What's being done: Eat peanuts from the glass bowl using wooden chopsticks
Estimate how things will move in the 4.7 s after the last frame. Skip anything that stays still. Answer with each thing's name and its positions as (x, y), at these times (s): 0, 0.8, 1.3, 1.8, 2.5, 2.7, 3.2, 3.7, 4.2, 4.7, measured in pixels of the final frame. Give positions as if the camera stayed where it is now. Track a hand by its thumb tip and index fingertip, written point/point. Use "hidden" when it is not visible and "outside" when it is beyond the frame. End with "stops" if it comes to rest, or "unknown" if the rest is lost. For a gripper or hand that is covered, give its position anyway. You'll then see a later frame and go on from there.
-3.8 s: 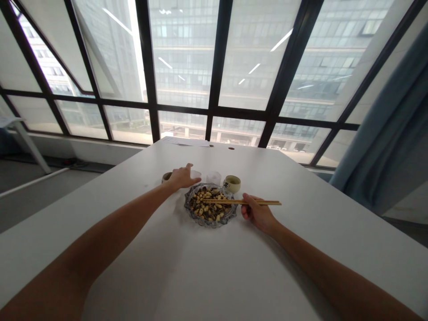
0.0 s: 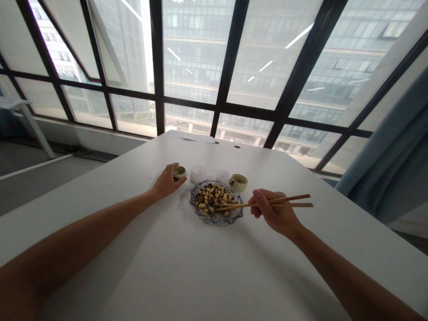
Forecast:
wooden chopsticks: (264, 204) (259, 197) (256, 199) (253, 199) (248, 202) (250, 201) (275, 188) (285, 187) (286, 189) (290, 189)
left hand: (184, 178)/(179, 165) (184, 177)/(179, 164) (184, 178)/(179, 165) (185, 179)/(180, 165) (186, 179)/(181, 165) (186, 179)/(181, 166) (198, 175)/(194, 161) (243, 188)/(236, 176) (239, 193)/(243, 178) (242, 191)/(238, 178)
right hand: (252, 190)/(249, 207) (262, 179)/(258, 195) (260, 184)/(256, 198) (256, 187)/(252, 198) (251, 190)/(251, 207) (253, 188)/(252, 205) (281, 176)/(277, 190) (293, 175)/(287, 189) (291, 178)/(283, 192) (304, 175)/(286, 186)

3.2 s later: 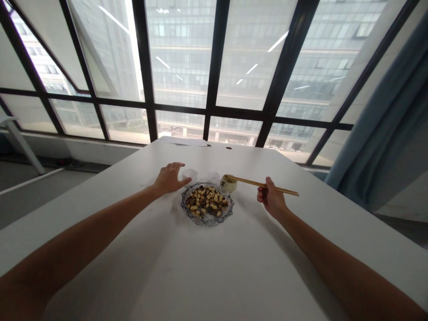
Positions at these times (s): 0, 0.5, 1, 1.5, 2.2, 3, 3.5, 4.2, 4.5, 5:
wooden chopsticks: (262, 185) (272, 183) (273, 185) (276, 184) (265, 193) (241, 202) (243, 207) (248, 192) (244, 197) (244, 198)
left hand: (190, 178)/(185, 165) (234, 188)/(227, 176) (231, 193)/(234, 178) (233, 191)/(229, 178) (183, 177)/(181, 169) (179, 179)/(171, 168) (179, 179)/(172, 169) (179, 179)/(171, 168) (181, 183)/(172, 170) (181, 184)/(174, 170)
right hand: (267, 173)/(264, 186) (278, 172)/(275, 185) (276, 174)/(271, 188) (286, 171)/(272, 183) (252, 180)/(252, 199) (228, 195)/(232, 206) (227, 201)/(234, 212) (245, 179)/(241, 189) (245, 185)/(244, 196) (246, 185)/(244, 197)

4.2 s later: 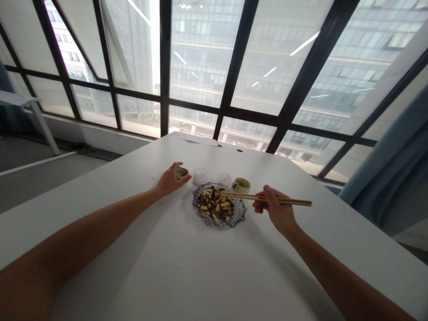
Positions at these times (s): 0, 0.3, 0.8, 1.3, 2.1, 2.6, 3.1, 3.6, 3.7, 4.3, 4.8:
wooden chopsticks: (264, 199) (258, 204) (257, 205) (253, 207) (257, 204) (258, 202) (271, 200) (270, 205) (273, 205) (280, 202) (260, 182)
left hand: (190, 176)/(182, 164) (191, 180)/(183, 166) (192, 182)/(185, 167) (192, 187)/(192, 169) (190, 178)/(182, 168) (204, 176)/(200, 162) (228, 183)/(231, 168) (223, 183)/(232, 164) (223, 183)/(231, 164) (223, 181)/(226, 163) (228, 183)/(228, 164)
right hand: (263, 185)/(256, 195) (260, 192)/(257, 202) (262, 191)/(257, 204) (260, 194)/(255, 205) (262, 192)/(256, 203) (266, 191)/(257, 202) (279, 186)/(265, 200) (267, 190)/(257, 204) (267, 191)/(257, 205) (276, 186)/(263, 202) (256, 173)/(250, 184)

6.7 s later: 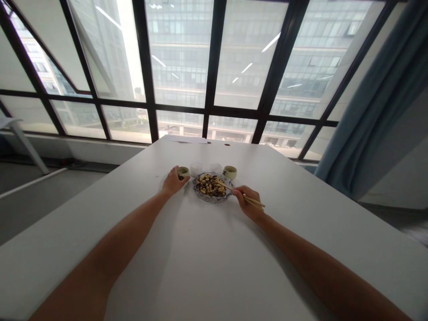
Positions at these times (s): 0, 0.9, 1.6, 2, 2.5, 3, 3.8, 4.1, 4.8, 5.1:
wooden chopsticks: (241, 194) (246, 187) (248, 196) (251, 192) (254, 188) (251, 188) (253, 187) (253, 188) (255, 183) (255, 181)
left hand: (188, 176)/(179, 166) (190, 178)/(180, 168) (187, 178)/(182, 164) (185, 177)/(176, 164) (184, 174)/(173, 167) (183, 174)/(172, 165) (201, 170)/(193, 159) (198, 169)/(201, 154) (216, 170)/(213, 156) (218, 171)/(218, 157)
right hand: (233, 190)/(232, 194) (250, 178)/(245, 186) (242, 190)/(238, 195) (247, 185)/(242, 191) (257, 176)/(251, 186) (256, 178)/(249, 186) (257, 177)/(248, 185) (254, 179)/(244, 186) (261, 174)/(250, 181) (259, 174)/(249, 179)

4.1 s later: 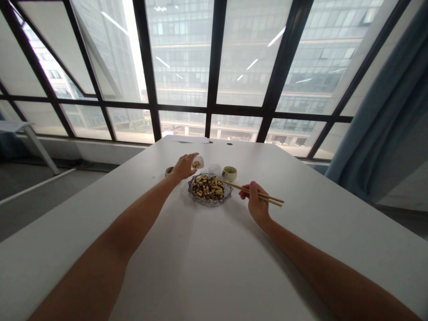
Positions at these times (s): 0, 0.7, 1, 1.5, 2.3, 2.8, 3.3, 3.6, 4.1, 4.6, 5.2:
wooden chopsticks: (252, 192) (255, 186) (254, 184) (247, 183) (244, 184) (247, 183) (247, 178) (248, 177) (237, 196) (236, 197) (248, 177)
green ceramic cup: (170, 171) (170, 171) (170, 171) (170, 171) (170, 171) (170, 171) (173, 173) (173, 174) (175, 173) (179, 174) (171, 171)
left hand: (196, 170)/(199, 154) (215, 171)/(212, 157) (217, 172)/(217, 157) (219, 172)/(222, 156) (199, 167)/(196, 161) (181, 174)/(171, 162) (183, 177)/(168, 168) (183, 177)/(171, 169) (181, 179)/(173, 165) (184, 181)/(180, 165) (179, 174)/(165, 166)
right hand: (253, 182)/(243, 189) (261, 177)/(250, 184) (259, 176)/(249, 181) (241, 177)/(239, 180) (233, 180)/(237, 190) (236, 177)/(240, 188) (241, 170)/(242, 180) (240, 168)/(240, 178) (223, 194)/(227, 195) (221, 194)/(225, 196) (241, 167)/(241, 177)

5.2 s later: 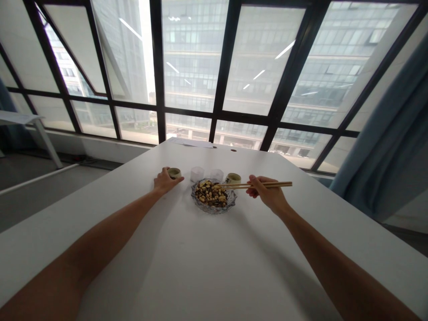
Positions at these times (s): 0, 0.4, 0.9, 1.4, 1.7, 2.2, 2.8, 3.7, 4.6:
wooden chopsticks: (254, 185) (253, 190) (257, 185) (224, 172) (240, 181) (240, 184) (257, 199) (255, 205) (261, 197)
left hand: (182, 177)/(168, 168) (199, 173)/(192, 162) (198, 174)/(200, 159) (201, 177)/(200, 161) (199, 175)/(194, 163) (191, 175)/(187, 166) (181, 181)/(179, 168) (183, 184)/(181, 168) (181, 180)/(173, 166)
right hand: (248, 175)/(247, 185) (242, 184)/(246, 194) (249, 177)/(247, 186) (218, 165)/(219, 174) (232, 172)/(229, 184) (233, 174)/(230, 184) (263, 188)/(252, 197) (245, 196)/(244, 204) (255, 184)/(249, 194)

